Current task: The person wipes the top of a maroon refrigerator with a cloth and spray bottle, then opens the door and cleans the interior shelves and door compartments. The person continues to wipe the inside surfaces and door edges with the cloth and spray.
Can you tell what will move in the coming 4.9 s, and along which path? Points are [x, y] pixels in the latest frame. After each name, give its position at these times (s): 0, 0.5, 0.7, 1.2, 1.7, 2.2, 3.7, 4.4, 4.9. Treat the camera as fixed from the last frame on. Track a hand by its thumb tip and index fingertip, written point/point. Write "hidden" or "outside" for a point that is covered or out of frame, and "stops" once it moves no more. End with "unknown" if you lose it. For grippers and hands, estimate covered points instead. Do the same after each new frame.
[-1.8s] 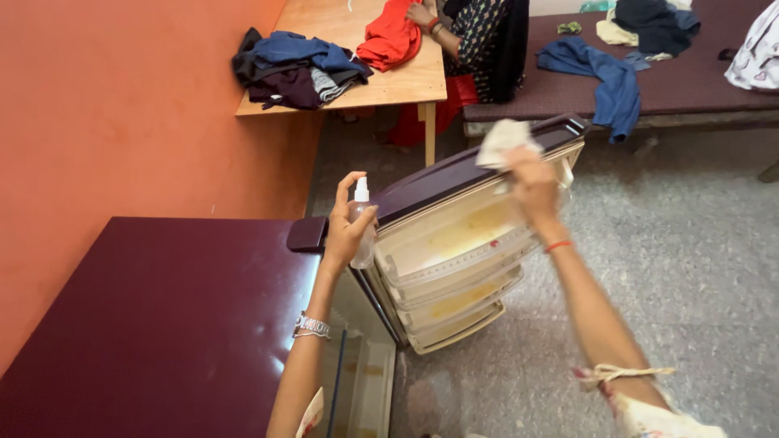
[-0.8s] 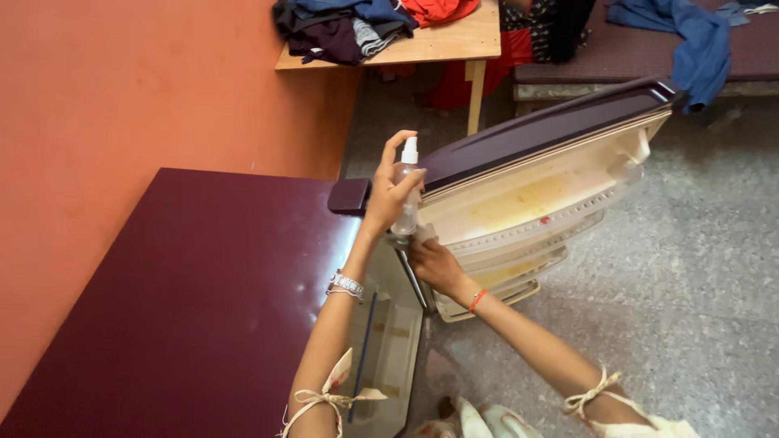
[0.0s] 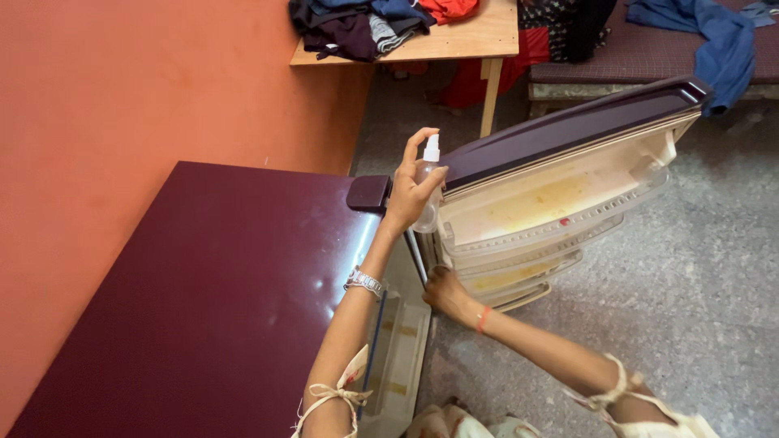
clear spray bottle with white nozzle: [427, 186] [427, 184] [426, 184] [423, 182] [426, 182] [416, 184] [424, 185] [429, 184] [445, 186]
small off-white cloth: [437, 266] [466, 238] [520, 231] [592, 203] [455, 239] [559, 230] [568, 222] [492, 252] [463, 247]
maroon refrigerator door with cream shelves: [543, 202] [543, 202] [543, 202] [543, 202] [560, 221] [544, 236] [535, 232] [549, 244] [559, 254]
left hand: [443, 170]/[431, 129] [445, 168]/[433, 128] [443, 168]/[431, 127] [439, 165]/[427, 126] [439, 166]/[426, 129] [430, 167]/[419, 132] [438, 167]/[426, 131] [443, 167]/[430, 132] [456, 178]/[454, 147]
right hand: [433, 296]/[435, 294] [476, 260]/[466, 245] [522, 247]/[516, 235] [591, 212]/[584, 210] [459, 252]/[455, 248] [566, 239]/[563, 242] [586, 227]/[595, 235] [496, 245]/[501, 247] [473, 263]/[477, 250]

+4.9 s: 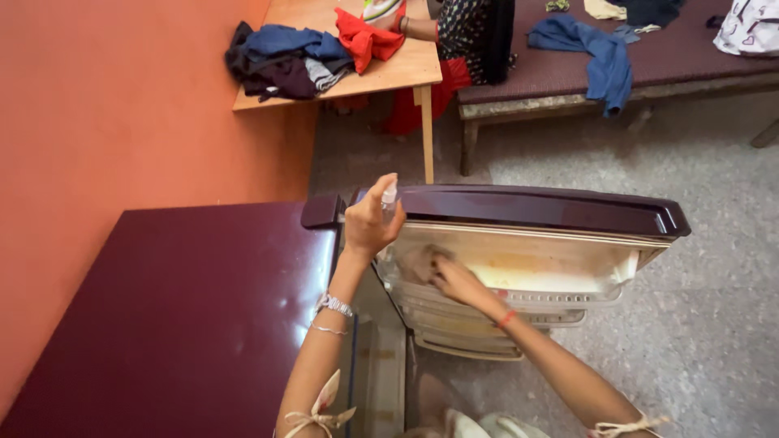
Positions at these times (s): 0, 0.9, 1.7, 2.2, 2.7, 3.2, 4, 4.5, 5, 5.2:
clear spray bottle with white nozzle: [388, 211] hidden [437, 252] [448, 284] [443, 281] [452, 301] [449, 301] stops
small off-white cloth: [421, 263] [609, 305] [607, 272] [456, 303] [545, 263] [489, 298] [516, 283] [559, 276] [607, 267] [637, 252]
maroon refrigerator door with cream shelves: [505, 268] [501, 263] [493, 256] [496, 244] [494, 241] [499, 237] [495, 244] [497, 245] [504, 249] [506, 251]
left hand: [400, 201]/[392, 173] [410, 212]/[416, 190] [450, 248]/[446, 218] [461, 282]/[455, 251] [457, 280]/[451, 251] [463, 293]/[457, 268] [462, 293]/[452, 268] stops
right hand: [432, 278]/[436, 265] [625, 291]/[626, 298] [611, 269]/[614, 269] [460, 300]/[454, 295] [522, 271]/[533, 256] [473, 301]/[467, 287] [466, 303]/[495, 280] [394, 360]/[405, 329] [553, 265]/[595, 252] [583, 263]/[624, 249]

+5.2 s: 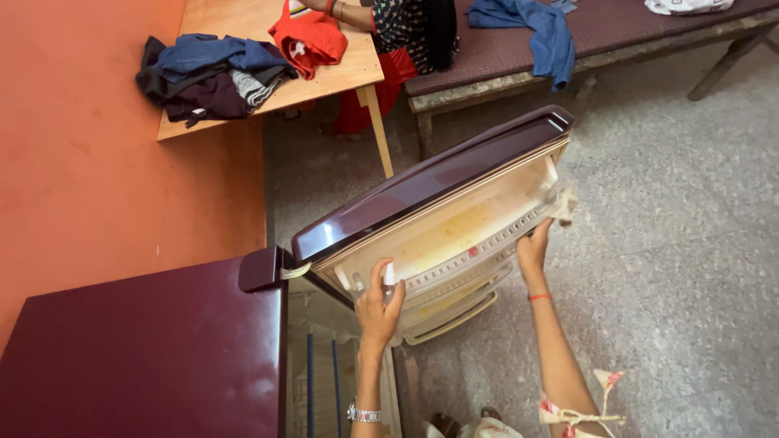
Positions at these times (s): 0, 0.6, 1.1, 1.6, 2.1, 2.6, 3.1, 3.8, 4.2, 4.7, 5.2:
small off-white cloth: [561, 207] hidden hidden hidden hidden hidden [442, 286] [454, 274] [461, 266] [428, 288] [488, 265]
maroon refrigerator door with cream shelves: [441, 231] [443, 238] [451, 239] [449, 238] [447, 235] [442, 238] [454, 238] [453, 234] [445, 230] [448, 233] [456, 234]
right hand: [518, 227]/[550, 206] [406, 321]/[400, 316] [513, 265]/[505, 251] [413, 300]/[407, 280] [449, 278]/[453, 255] [442, 267]/[447, 248] [443, 279]/[441, 265] [387, 308]/[384, 286] [453, 275]/[453, 259] [406, 307]/[408, 289] [482, 271]/[480, 266]

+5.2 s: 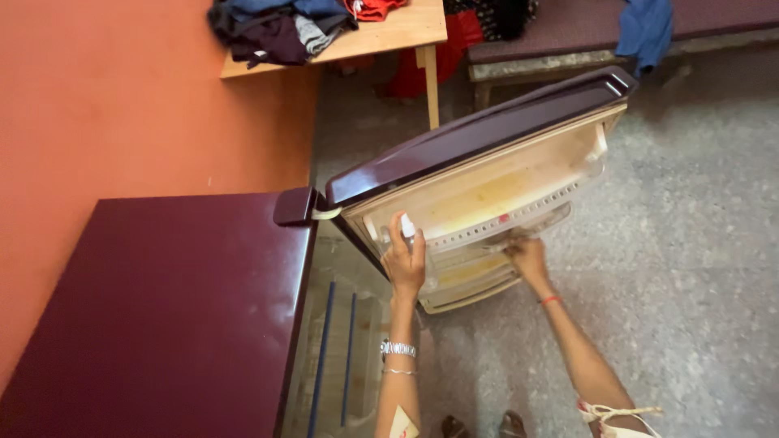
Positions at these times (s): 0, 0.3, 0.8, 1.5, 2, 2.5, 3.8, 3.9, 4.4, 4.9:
clear spray bottle with white nozzle: [413, 249] [413, 251] [419, 246] [435, 252] [405, 266] [429, 263] [411, 252] [410, 251] [403, 295] [414, 289]
small off-white cloth: [511, 241] [605, 200] [584, 147] [555, 188] [558, 190] [576, 165] [548, 203] [534, 209] [367, 242] [372, 242]
maroon refrigerator door with cream shelves: [481, 200] [478, 199] [473, 189] [480, 178] [477, 186] [477, 186] [463, 260] [461, 259] [440, 271] [440, 271]
left hand: [417, 232]/[398, 211] [417, 234]/[398, 216] [422, 231]/[401, 214] [438, 237]/[417, 222] [390, 260]/[360, 252] [427, 251]/[413, 237] [409, 239]/[398, 233] [412, 241]/[401, 231] [401, 286]/[387, 271] [416, 281]/[405, 269]
right hand: [503, 247]/[503, 241] [617, 192]/[617, 191] [568, 163]/[573, 155] [554, 171]/[561, 166] [555, 179]/[572, 178] [574, 157]/[587, 164] [545, 206]/[547, 207] [531, 214]/[535, 218] [388, 236]/[376, 239] [390, 235]/[367, 244]

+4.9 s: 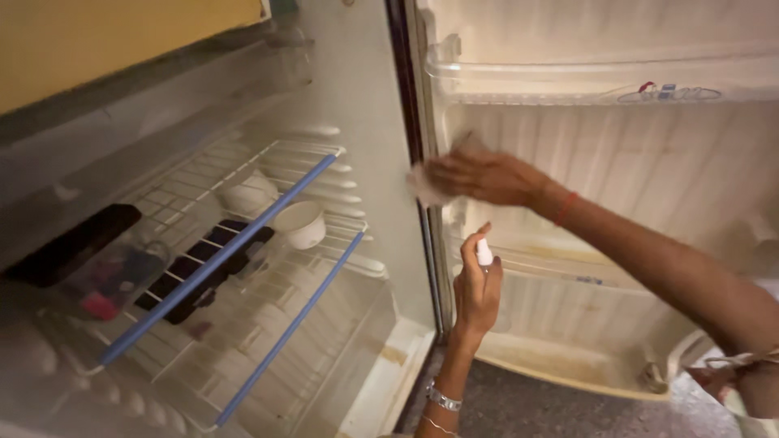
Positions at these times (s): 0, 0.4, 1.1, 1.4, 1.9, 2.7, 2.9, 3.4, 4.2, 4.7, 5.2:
clear spray bottle with white nozzle: [486, 277] [485, 277] [503, 276] [505, 281] [501, 280] [504, 284] [505, 289] [507, 284] [502, 297] [516, 294] [521, 296]
small off-white cloth: [438, 178] [450, 180] [536, 178] [537, 185] [511, 148] [735, 149] [763, 145] [775, 206] outside [514, 242] [691, 223]
maroon refrigerator door with cream shelves: [596, 164] [596, 164] [596, 164] [596, 164] [604, 144] [616, 146] [627, 144] [620, 150] [621, 161] [620, 168] [601, 163]
left hand: [494, 263]/[481, 233] [494, 262]/[479, 235] [505, 250]/[495, 225] [509, 256]/[500, 226] [516, 260]/[507, 231] [516, 267]/[511, 230] [519, 269]/[514, 234] [524, 274]/[521, 240] [513, 280]/[508, 251] [529, 284]/[524, 254] [533, 285]/[525, 254]
right hand: [472, 178]/[430, 176] [488, 187]/[448, 177] [563, 192]/[523, 177] [555, 210]/[517, 196] [523, 184]/[501, 152] [714, 152]/outside [743, 159]/outside [709, 222]/[710, 220] [745, 338]/[746, 332] [504, 288]/[506, 266] [667, 241]/[692, 215]

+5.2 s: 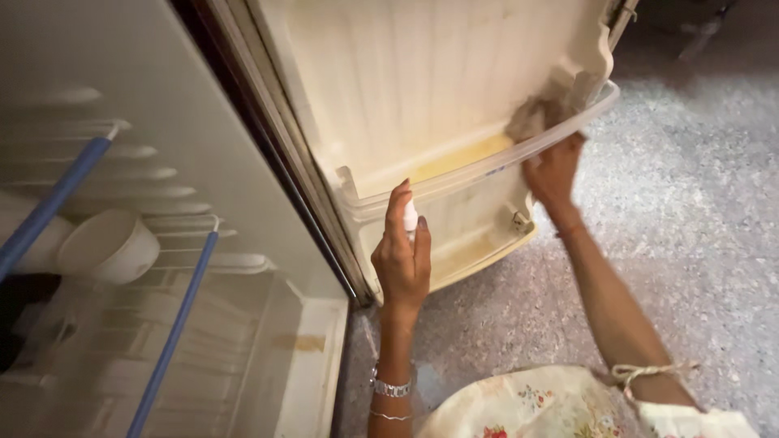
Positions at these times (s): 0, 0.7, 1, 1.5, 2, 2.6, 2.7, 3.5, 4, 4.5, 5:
clear spray bottle with white nozzle: [410, 238] [381, 265] [353, 291] [393, 276] [412, 273] [416, 279] [398, 274] [379, 226] [376, 232] [341, 257] [348, 307]
small off-white cloth: [538, 122] [444, 157] [470, 149] [478, 153] [481, 149] [400, 179] [456, 153] [456, 229] [411, 176] [507, 154] [334, 195]
left hand: [419, 223]/[403, 193] [383, 240]/[364, 206] [325, 250]/[331, 220] [403, 254]/[386, 228] [427, 252]/[418, 234] [425, 258]/[412, 240] [408, 250]/[394, 230] [393, 196]/[380, 169] [385, 206]/[373, 176] [351, 233]/[339, 204] [365, 274]/[342, 260]
right hand: [523, 144]/[537, 115] [431, 201]/[436, 176] [457, 187]/[462, 171] [467, 184]/[470, 172] [466, 178]/[471, 161] [394, 210]/[401, 184] [431, 195]/[443, 171] [473, 245]/[466, 248] [422, 239]/[391, 204] [515, 172]/[516, 161] [358, 210]/[350, 200]

